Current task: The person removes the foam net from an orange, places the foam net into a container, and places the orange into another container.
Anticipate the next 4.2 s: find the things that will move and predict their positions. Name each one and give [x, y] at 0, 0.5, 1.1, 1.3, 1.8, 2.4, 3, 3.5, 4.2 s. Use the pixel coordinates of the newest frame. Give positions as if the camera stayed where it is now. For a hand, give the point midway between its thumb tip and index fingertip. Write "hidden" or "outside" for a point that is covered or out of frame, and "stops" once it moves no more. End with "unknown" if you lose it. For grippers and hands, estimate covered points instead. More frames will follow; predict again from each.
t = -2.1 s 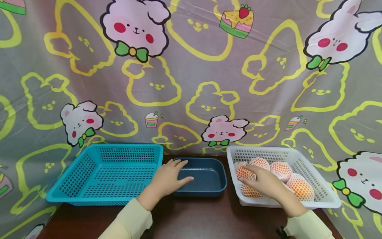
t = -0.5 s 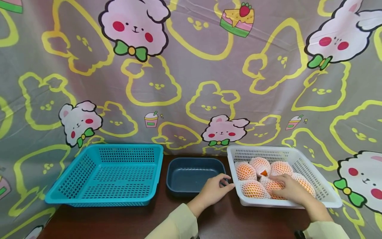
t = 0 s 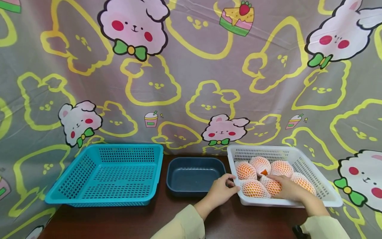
orange: [273, 187] [273, 187] [273, 187] [274, 186] [277, 183] [273, 178] [261, 183] [250, 190] [227, 204]
white foam net: [271, 186] [272, 185] [271, 186] [272, 185] [274, 183] [270, 178] [258, 182] [247, 191] [225, 204]
left hand: [238, 184] [239, 185] [239, 185] [239, 185] [239, 185] [239, 185] [238, 187] [228, 192] [205, 195]
right hand: [270, 188] [270, 188] [270, 187] [270, 187] [274, 183] [268, 174] [257, 179] [245, 186] [223, 202]

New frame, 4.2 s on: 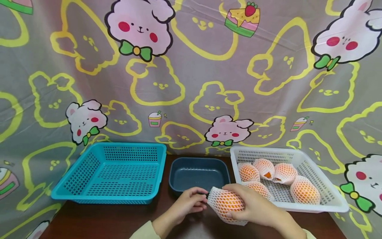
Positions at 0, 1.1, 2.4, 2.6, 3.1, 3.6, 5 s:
orange: [229, 204] [208, 219] [204, 213] [206, 213] [202, 213] [202, 216] [202, 224]
white foam net: [226, 205] [206, 219] [204, 214] [206, 214] [204, 214] [203, 215] [201, 220]
left hand: [207, 196] [202, 212] [200, 211] [199, 212] [205, 211] [206, 209] [201, 212]
right hand: [224, 203] [203, 219] [211, 212] [211, 214] [208, 211] [208, 210] [206, 215]

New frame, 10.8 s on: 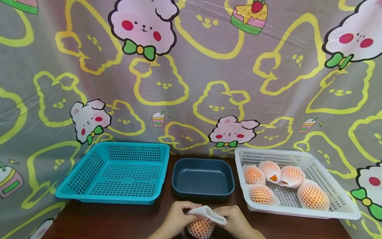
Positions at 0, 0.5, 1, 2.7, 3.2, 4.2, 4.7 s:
white foam net: [203, 220] [203, 218] [203, 217] [206, 215] [208, 208] [212, 180] [205, 172]
left hand: [202, 216] [203, 213] [204, 216] [206, 223] [205, 222] [203, 222] [201, 223]
right hand: [209, 221] [205, 219] [205, 220] [209, 214] [209, 206] [215, 181] [210, 172]

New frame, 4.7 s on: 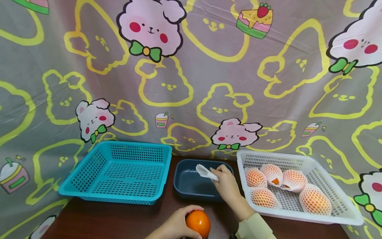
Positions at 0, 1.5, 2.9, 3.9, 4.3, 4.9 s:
orange: [198, 224] [198, 223] [191, 212] [165, 187] [152, 177] [131, 171]
white foam net: [207, 173] [202, 182] [202, 180] [210, 181] stops
left hand: [203, 224] [202, 223] [195, 210] [166, 182] [151, 173] [130, 165]
right hand: [212, 174] [205, 184] [201, 177] [178, 182] [171, 182] [163, 182]

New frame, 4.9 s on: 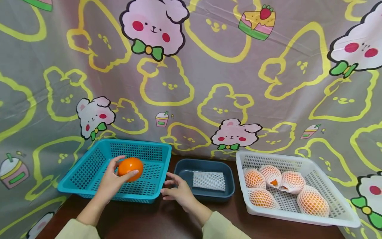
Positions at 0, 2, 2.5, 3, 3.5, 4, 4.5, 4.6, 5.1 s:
orange: [130, 169] hidden hidden [99, 179] [99, 180] [98, 180] [95, 183] stops
right hand: [163, 182] [161, 182] [163, 182] [163, 182] [162, 182] [163, 182] [162, 182] [162, 182] [172, 177]

